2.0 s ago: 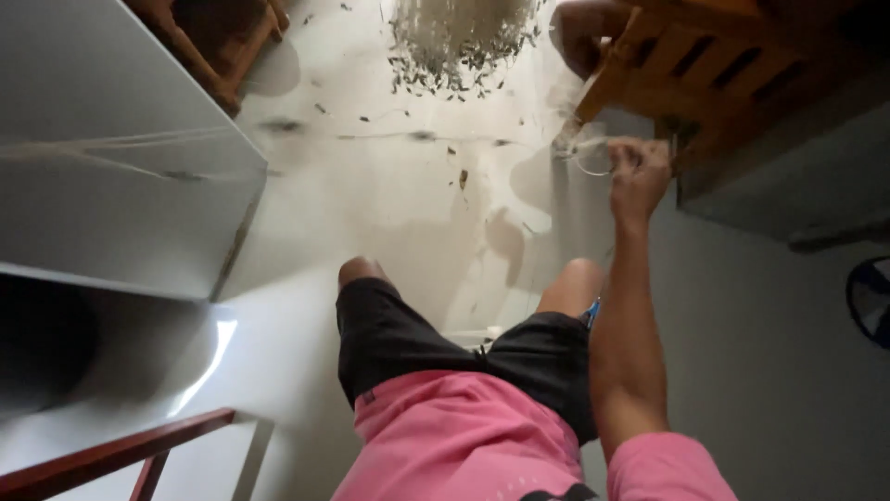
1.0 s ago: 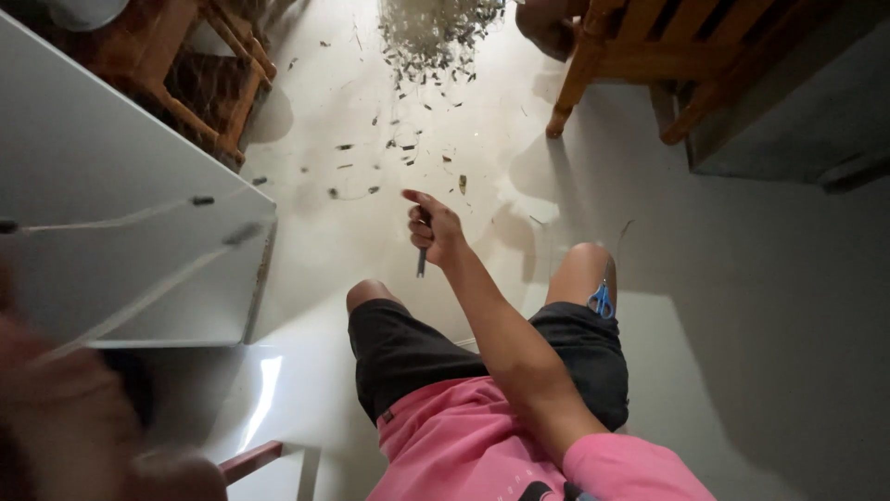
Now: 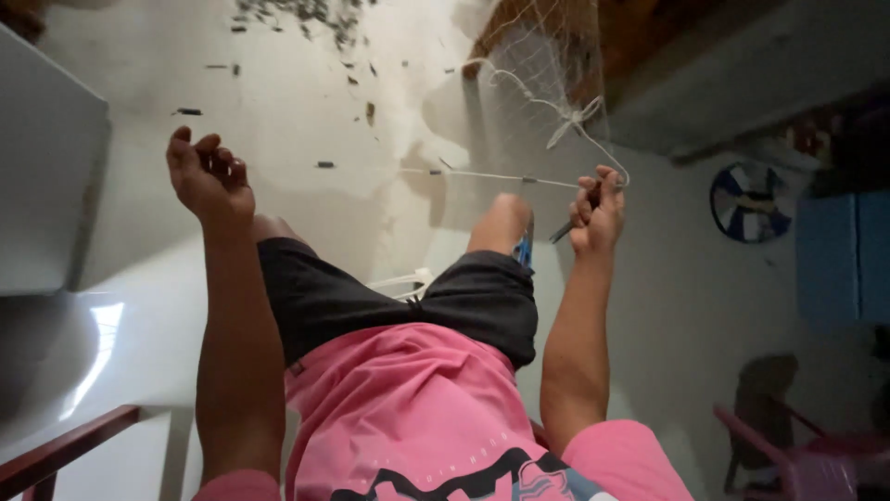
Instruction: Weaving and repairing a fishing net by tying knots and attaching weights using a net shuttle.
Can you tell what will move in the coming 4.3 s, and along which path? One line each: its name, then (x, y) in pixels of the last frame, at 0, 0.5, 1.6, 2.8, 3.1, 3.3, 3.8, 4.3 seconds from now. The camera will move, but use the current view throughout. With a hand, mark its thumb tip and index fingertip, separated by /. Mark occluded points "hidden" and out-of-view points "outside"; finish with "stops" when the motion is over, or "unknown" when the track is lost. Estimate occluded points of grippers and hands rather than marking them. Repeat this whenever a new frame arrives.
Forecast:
fishing net with weighted line: (434, 171) (416, 172) (419, 165) (423, 208) (434, 206) (451, 214) (433, 217) (428, 205)
blue-grey net shuttle: (566, 230) (566, 217) (428, 265) (476, 270) (488, 270) (490, 266) hidden hidden
left hand: (179, 141)/(185, 133) (175, 153)/(186, 144) (292, 184)/(329, 187) (279, 166)/(262, 140) (393, 211)/(413, 211) (435, 209)/(449, 194) (417, 212)/(409, 205) (386, 207)/(367, 193)
right hand: (617, 173)/(601, 171) (615, 163)/(601, 160) (424, 218)/(435, 209) (470, 237)/(460, 225) (488, 239)/(477, 233) (484, 242)/(479, 230) (468, 263)/(455, 258) (467, 191)/(458, 184)

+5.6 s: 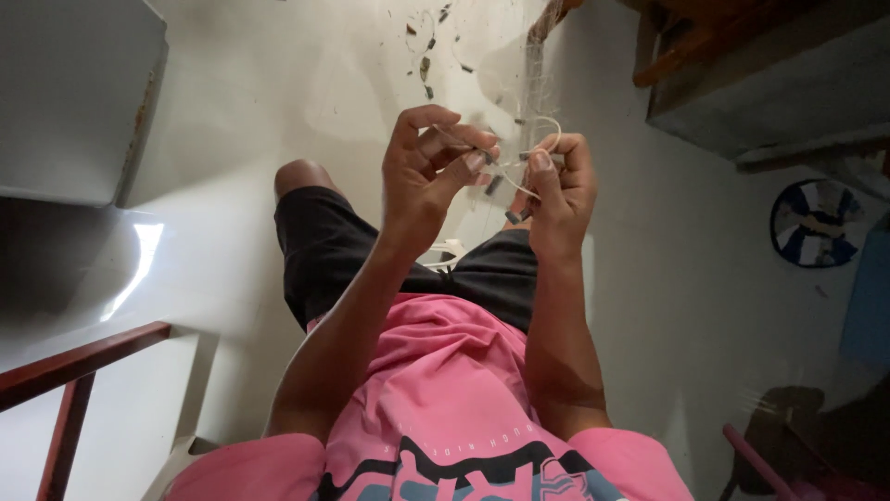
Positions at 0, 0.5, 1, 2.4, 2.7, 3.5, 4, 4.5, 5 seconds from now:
fishing net with weighted line: (503, 164) (492, 167) (514, 144) (464, 95) (444, 122) (474, 145) (467, 140) (462, 164) (447, 172)
blue-grey net shuttle: (523, 210) (554, 219) (604, 198) hidden hidden hidden hidden hidden hidden
left hand: (479, 153)/(456, 117) (455, 167)/(439, 132) (507, 195)/(518, 150) (471, 142)/(474, 124) (458, 115)/(449, 112) (485, 131)/(455, 125) (461, 143)/(429, 135) (457, 169)/(437, 152) (455, 179)/(430, 148)
right hand: (543, 154)/(536, 156) (546, 175)/(555, 155) (477, 178)/(467, 167) (460, 109)/(462, 95) (466, 144)/(475, 112) (492, 163)/(493, 150) (485, 149)/(487, 145) (477, 172)/(486, 173) (453, 190)/(457, 168)

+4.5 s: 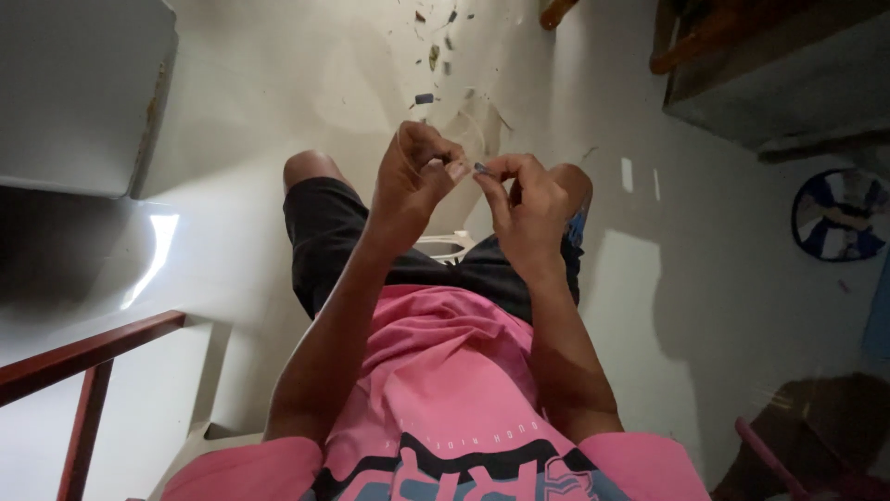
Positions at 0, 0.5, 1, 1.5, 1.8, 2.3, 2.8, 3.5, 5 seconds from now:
fishing net with weighted line: (466, 160) (451, 168) (447, 122) (580, 125) (659, 154) (529, 153) (482, 160) (456, 164) (490, 152)
blue-grey net shuttle: hidden hidden (647, 185) (767, 178) (844, 216) (691, 221) (627, 216) (601, 216) (659, 192)
left hand: (461, 164)/(440, 148) (459, 175)/(434, 143) (205, 103)/(183, 94) (426, 92)/(422, 104) (467, 76)/(492, 92) (243, 84)/(234, 38) (203, 131)/(185, 79) (162, 147)/(133, 85) (248, 117)/(182, 54)
right hand: (481, 168)/(491, 168) (457, 186)/(462, 164) (727, 145)/(728, 135) outside outside (790, 176)/(801, 164) (696, 171)/(707, 163) (674, 167)/(664, 170) (754, 155)/(740, 164)

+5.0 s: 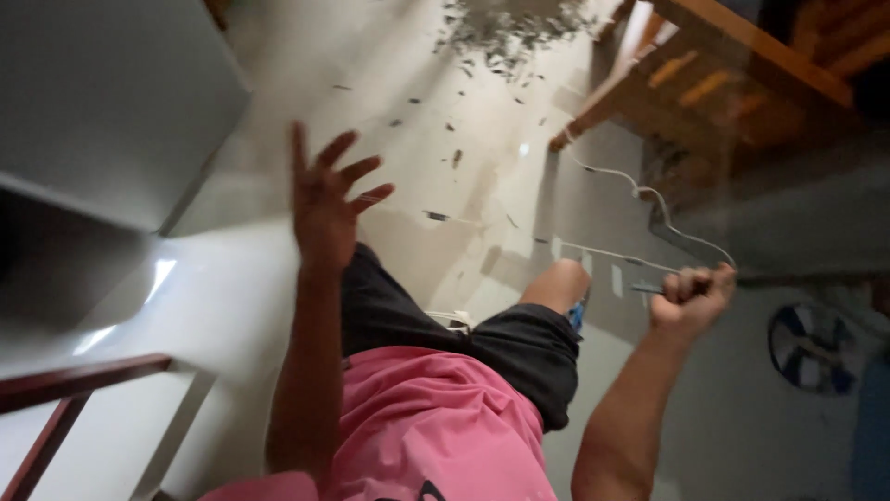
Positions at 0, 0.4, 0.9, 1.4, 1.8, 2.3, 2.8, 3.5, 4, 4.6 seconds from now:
fishing net with weighted line: (515, 232) (521, 233) (484, 244) (502, 233) (515, 221) (522, 194) (492, 124) (549, 247) (514, 240) (504, 229)
blue-grey net shuttle: (651, 289) (636, 300) (642, 311) (656, 313) (627, 327) (509, 290) (495, 167) (700, 300) (645, 281) (615, 283)
left hand: (339, 175)/(296, 125) (313, 180)/(272, 130) (270, 150)/(264, 140) (288, 137)/(286, 133) (356, 162)/(344, 145) (471, 199)/(489, 167) (287, 246)/(298, 196) (432, 208)/(426, 154) (391, 206)/(373, 159) (361, 178)/(342, 134)
right hand: (729, 268)/(718, 274) (703, 274)/(697, 275) (702, 320)/(698, 325) (692, 318)/(696, 337) (599, 315)/(610, 324) (536, 258)/(516, 252) (590, 123)/(548, 118) (804, 295)/(780, 293) (730, 274)/(715, 262) (691, 269)/(680, 257)

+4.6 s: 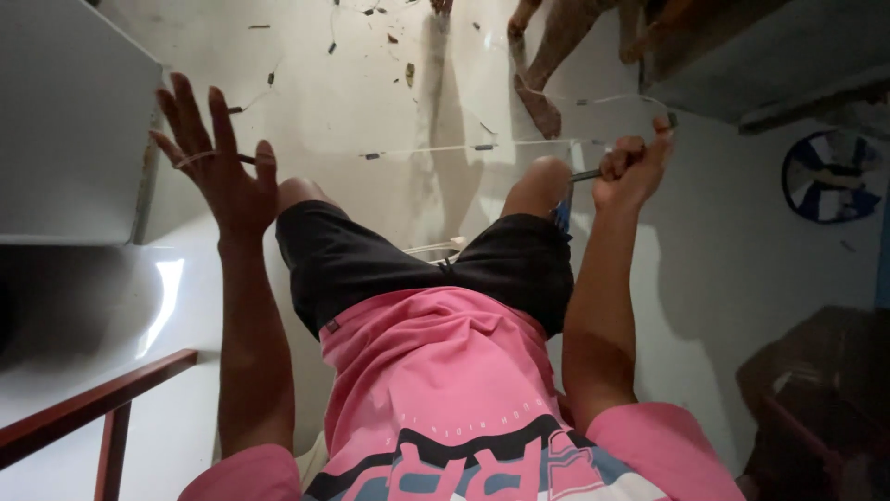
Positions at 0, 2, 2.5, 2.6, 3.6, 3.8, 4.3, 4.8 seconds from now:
fishing net with weighted line: (445, 149) (288, 137) (365, 168) (387, 169) (465, 141) (433, 128) (393, 87) (346, 91)
blue-grey net shuttle: (590, 174) (325, 188) (505, 201) (519, 199) (459, 220) (427, 231) (451, 173) (374, 101)
right hand: (668, 136)/(656, 125) (360, 95)/(329, 91) (563, 145)/(544, 151) (584, 151)/(566, 154) (470, 155)/(490, 152) (424, 163)/(438, 158) (465, 97)/(450, 104) (389, 26)/(374, 18)

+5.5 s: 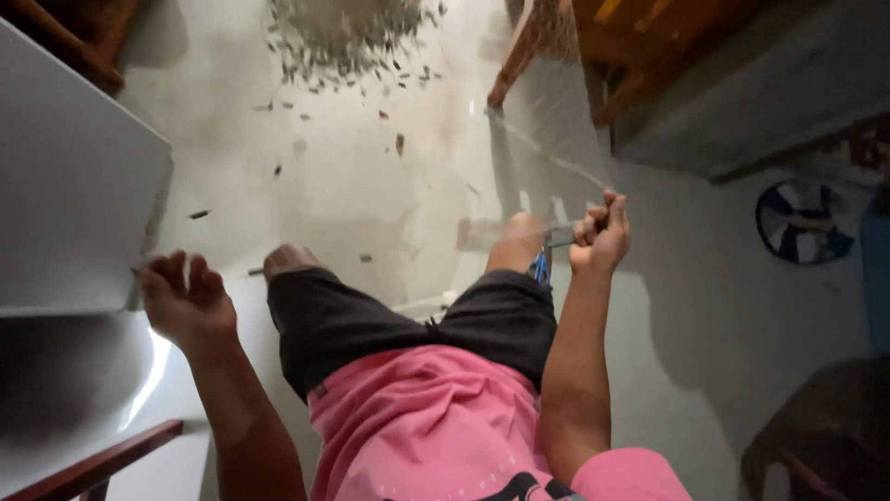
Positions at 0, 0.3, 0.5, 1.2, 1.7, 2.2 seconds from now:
fishing net with weighted line: (403, 250) (400, 234) (385, 224) (421, 219) (434, 221) (427, 238)
blue-grey net shuttle: (563, 244) (562, 247) (573, 235) (609, 226) (619, 218) (605, 232)
left hand: (149, 265)/(162, 262) (136, 245)/(155, 237) (149, 227)/(165, 222) (227, 215)/(238, 207) (244, 223)/(255, 213) (228, 242)/(239, 234)
right hand: (623, 198)/(607, 194) (613, 195)/(596, 196) (632, 194)/(617, 196) (669, 189)/(657, 187) (677, 179)/(663, 178) (668, 189)/(649, 193)

